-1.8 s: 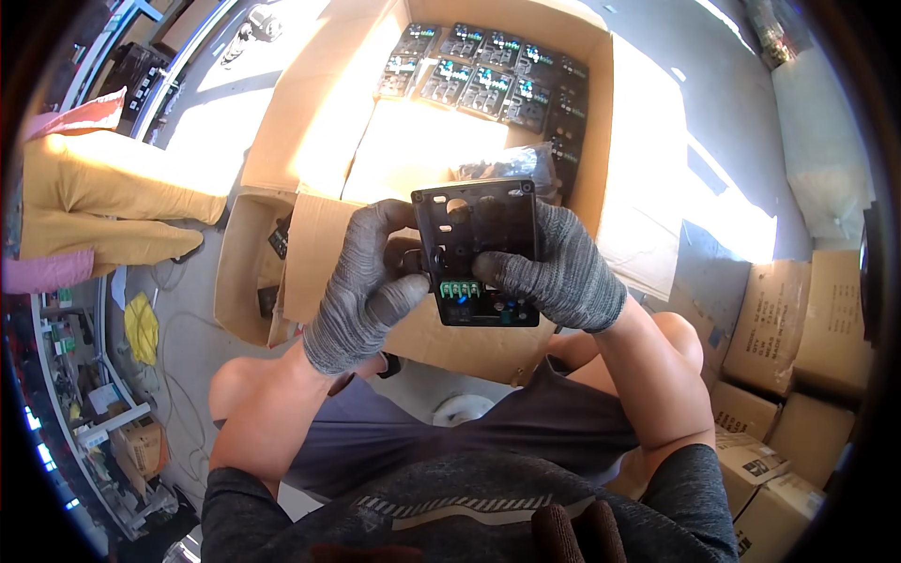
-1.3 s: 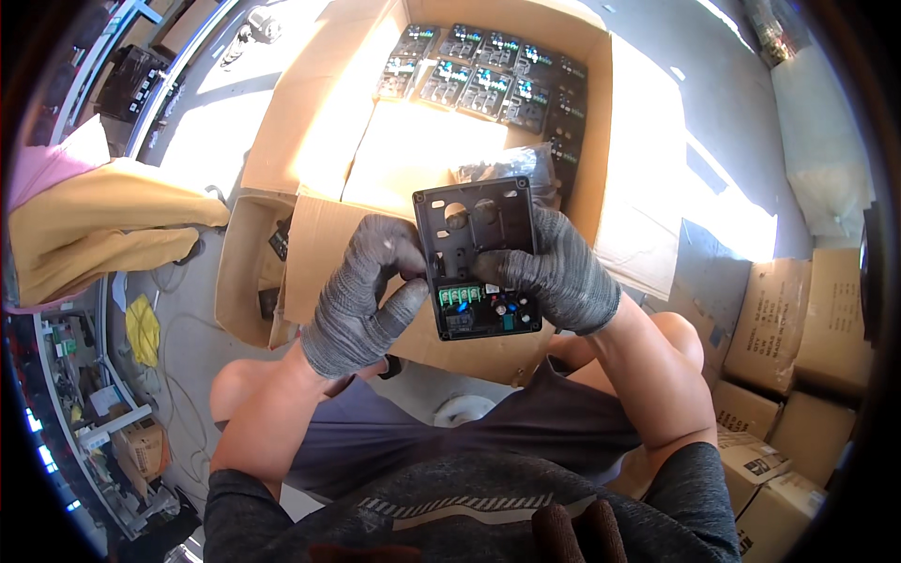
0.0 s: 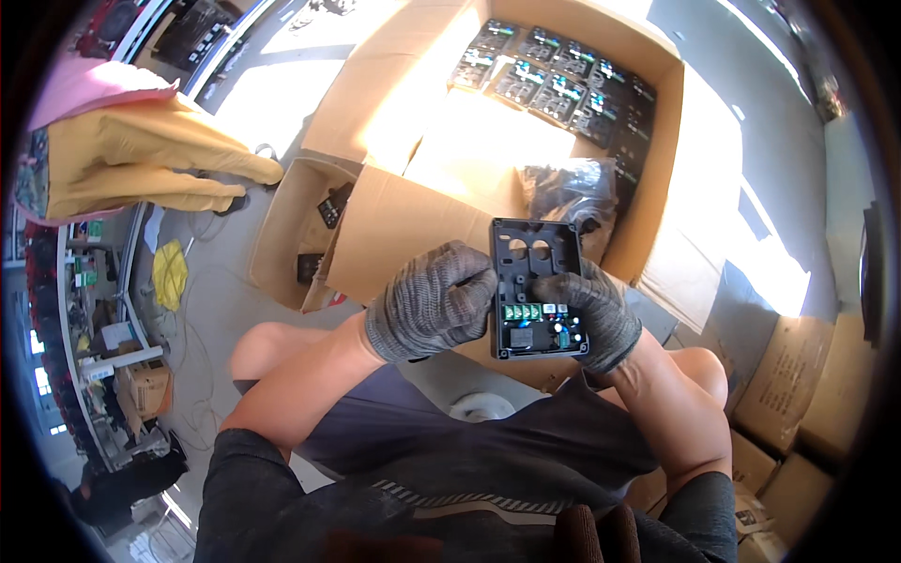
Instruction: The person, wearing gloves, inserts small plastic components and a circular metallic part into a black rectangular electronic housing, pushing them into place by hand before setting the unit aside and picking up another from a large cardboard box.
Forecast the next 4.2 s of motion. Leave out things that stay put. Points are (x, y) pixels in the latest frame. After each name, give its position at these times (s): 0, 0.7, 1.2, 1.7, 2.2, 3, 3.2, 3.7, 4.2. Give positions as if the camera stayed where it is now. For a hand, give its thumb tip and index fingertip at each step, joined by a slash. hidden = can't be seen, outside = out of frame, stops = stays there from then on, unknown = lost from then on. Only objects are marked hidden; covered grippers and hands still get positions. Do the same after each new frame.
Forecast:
black housing with circuit board: (626, 169) (626, 169) (626, 169) (625, 154) (622, 146) (462, 206) (477, 251) (512, 258) (537, 225)
small black round plastic fitting: hidden hidden hidden hidden hidden hidden (558, 212) (529, 237) hidden
clear plastic bag of black parts: (570, 194) (603, 202) (562, 195) (577, 195) (571, 205) (568, 188) stops
left hand: (480, 289)/(499, 274) (286, 240)/(280, 235) (480, 142)/(489, 136) (611, 147)/(596, 147) (594, 147)/(585, 129) (407, 197)/(432, 192) (450, 228)/(470, 220) (502, 265)/(503, 228) (495, 267)/(509, 227)
right hand: (542, 279)/(516, 252) (643, 173)/(638, 157) (561, 217)/(559, 226) (559, 205)/(552, 212) (552, 202)/(542, 209) (580, 232)/(582, 212) (553, 226)/(552, 200) (524, 253)/(520, 227) (521, 250)/(513, 253)

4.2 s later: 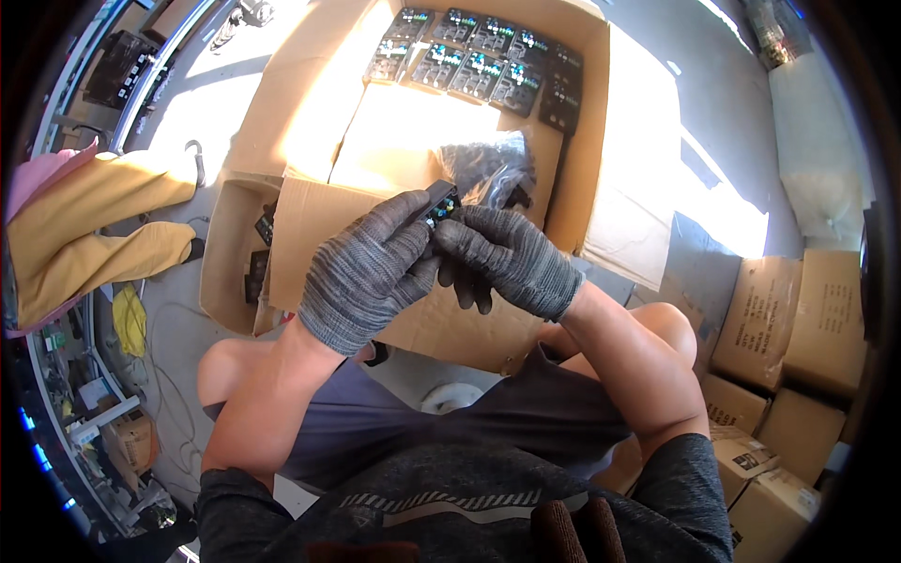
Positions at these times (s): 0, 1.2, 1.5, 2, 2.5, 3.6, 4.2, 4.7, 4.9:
black housing with circuit board: (438, 214) (424, 206) (427, 206) (424, 203) (431, 199) (451, 197) (421, 222) (451, 179) (446, 165)
small black round plastic fitting: hidden (432, 224) (434, 226) (430, 231) hidden (345, 174) (365, 184) (326, 164) (402, 212)
left hand: (421, 260)/(428, 217) (420, 249)/(420, 204) (424, 250)/(424, 208) (419, 249)/(422, 212) (422, 257)/(425, 217) (343, 182)/(352, 170) (366, 194)/(379, 191) (336, 176)/(343, 164) (401, 221)/(408, 222)
right hand: (440, 239)/(437, 243) (453, 219)/(446, 204) (453, 217)/(437, 210) (438, 220)/(430, 230) (439, 221)/(430, 226) (477, 188)/(455, 189) (458, 205)/(426, 224) (502, 169)/(470, 188) (504, 160)/(466, 171)

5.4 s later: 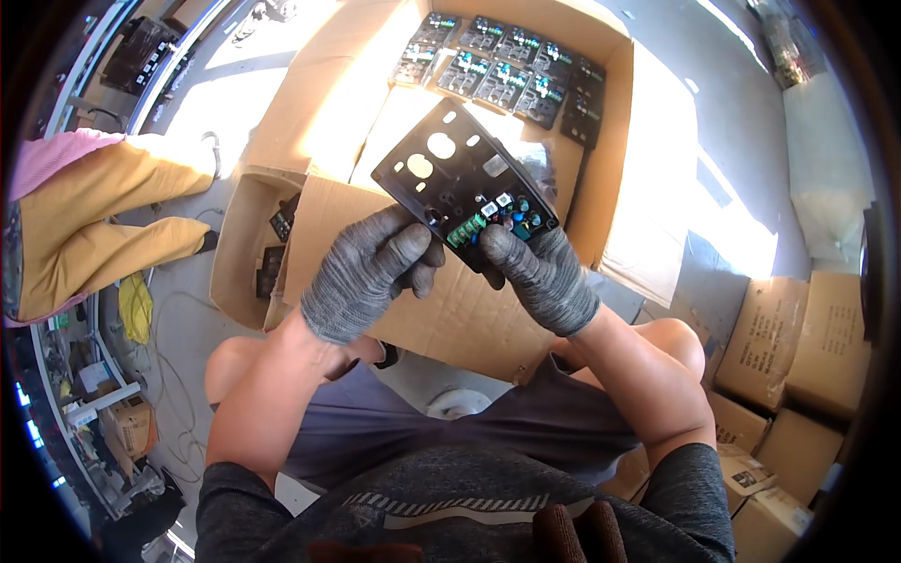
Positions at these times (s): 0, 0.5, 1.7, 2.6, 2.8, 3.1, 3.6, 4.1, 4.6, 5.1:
black housing with circuit board: (463, 184) (436, 175) (467, 190) (468, 219) (458, 222) (458, 229) (478, 213) (474, 231) (470, 230) (471, 225)
left hand: (424, 222)/(442, 228) (414, 206)/(425, 180) (454, 248)/(448, 209) (438, 272)/(441, 235) (432, 262)/(442, 222) (436, 268)/(456, 230) (446, 244)/(459, 212) (443, 243)/(451, 243) (431, 235)/(448, 240) (437, 244)/(453, 209)
right hand: (487, 226)/(474, 192) (508, 224)/(497, 186) (481, 247)/(476, 221) (467, 270)/(505, 157) (464, 270)/(494, 178) (464, 271)/(490, 193) (485, 238)/(511, 161) (466, 257)/(461, 221) (453, 266)/(451, 231) (492, 247)/(493, 166)

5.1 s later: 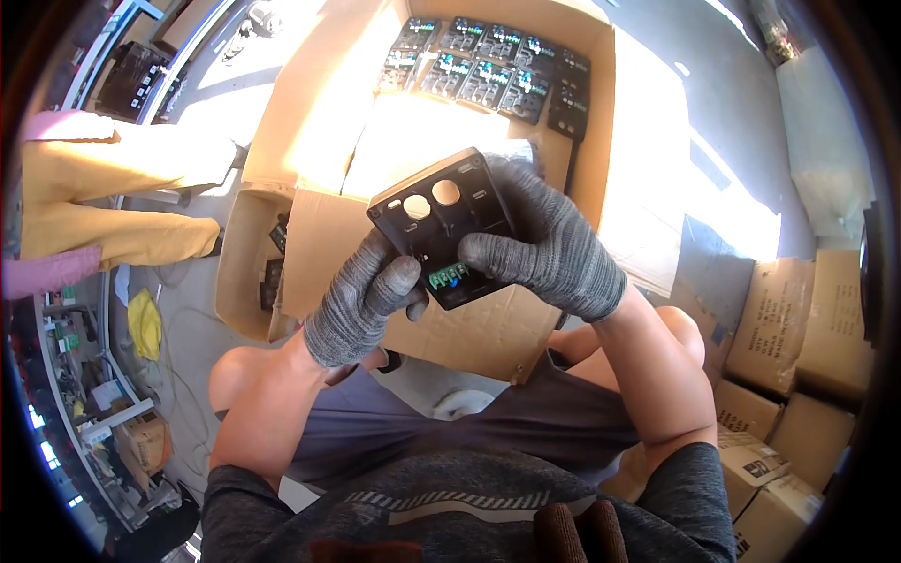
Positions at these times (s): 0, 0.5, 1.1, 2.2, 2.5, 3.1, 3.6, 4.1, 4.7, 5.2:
black housing with circuit board: (445, 228) (440, 243) (449, 248) (474, 236) (469, 250) (462, 251) (470, 247) (467, 232) (464, 236) (473, 243)
left hand: (412, 250)/(431, 213) (401, 250)/(422, 219) (404, 251)/(421, 217) (408, 256)/(406, 230) (406, 246)/(402, 228) (395, 250)/(393, 231) (409, 244)/(412, 221) (425, 248)/(430, 238) (429, 254)/(430, 244) (430, 259)/(427, 243)
right hand: (463, 249)/(463, 168) (456, 263)/(451, 201) (449, 256)/(443, 213) (456, 240)/(452, 205) (452, 253)/(447, 212) (451, 254)/(441, 217) (457, 251)/(449, 211) (451, 238)/(479, 161) (445, 243)/(475, 148) (447, 242)/(474, 167)

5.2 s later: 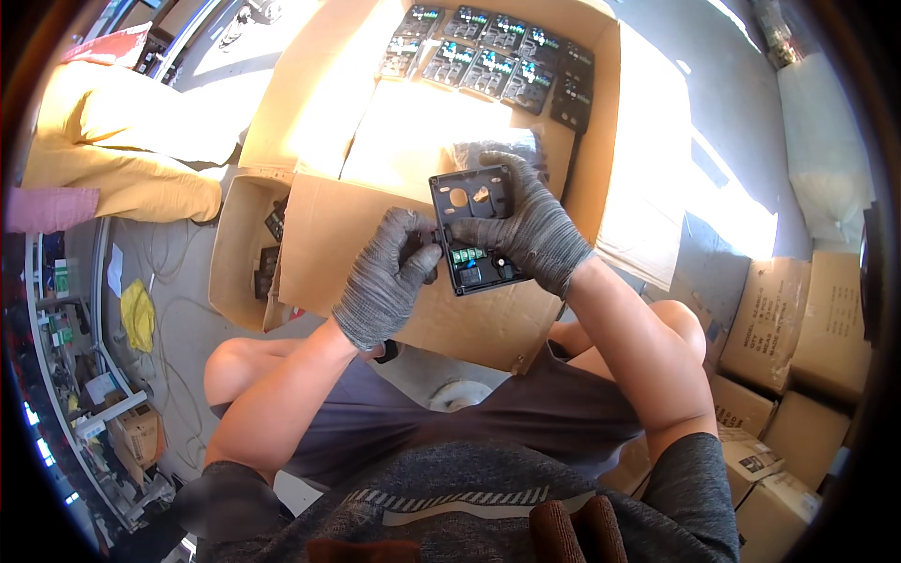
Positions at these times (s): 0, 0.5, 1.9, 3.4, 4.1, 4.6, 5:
left hand: (435, 246)/(432, 230) (430, 245)/(428, 233) (430, 245)/(427, 220) (427, 241)/(430, 221) (422, 237)/(416, 218) (424, 235)/(437, 223) (425, 237)/(429, 207)
right hand: (453, 229)/(481, 154) (450, 232)/(478, 170) (477, 221)/(466, 201) (481, 212)/(465, 205) (480, 216)/(459, 204) stops

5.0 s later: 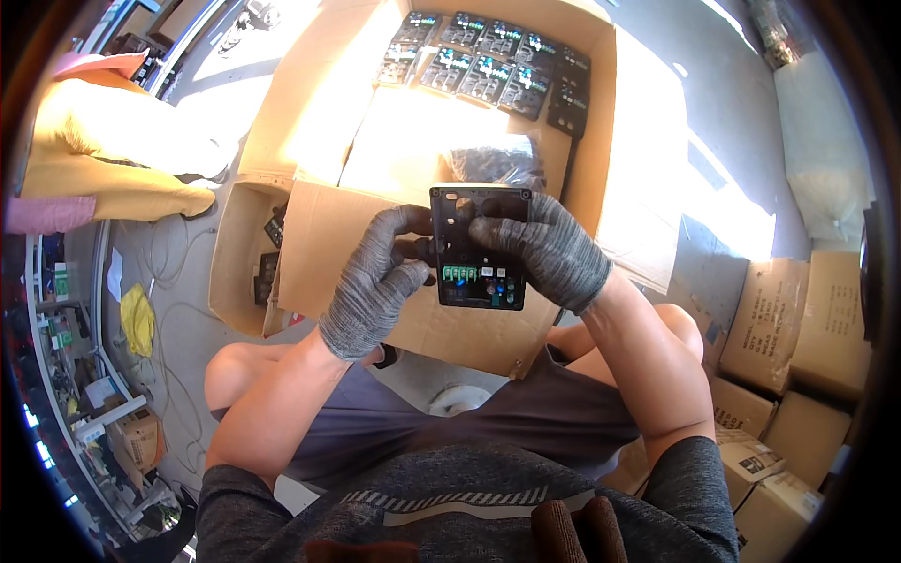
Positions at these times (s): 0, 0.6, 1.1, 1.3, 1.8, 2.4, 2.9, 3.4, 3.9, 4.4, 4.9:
black housing with circuit board: (480, 248) (477, 253) (483, 254) (477, 253) (465, 258) (455, 270) (457, 267) (459, 267) (473, 253) (472, 268) (478, 274)
small black round plastic fitting: (425, 249) hidden hidden hidden hidden hidden hidden hidden hidden hidden (420, 270)
left hand: (423, 243)/(427, 214) (423, 243)/(429, 236) (433, 260)/(426, 236) (434, 258)/(431, 230) (425, 247)/(429, 216) (414, 246)/(429, 226) (411, 247)/(421, 225) (415, 244)/(420, 226) (406, 236)/(410, 225) (414, 267)/(420, 253) (421, 279)/(417, 259)
right hand: (477, 222)/(454, 208) (475, 227)/(454, 214) (479, 219)/(463, 209) (473, 218)/(457, 211) (464, 230)/(447, 217) (455, 251)/(440, 227) (469, 248)/(441, 224) (468, 244)/(440, 222) (483, 205)/(463, 202) (479, 222)/(458, 216) (482, 222)/(459, 219)

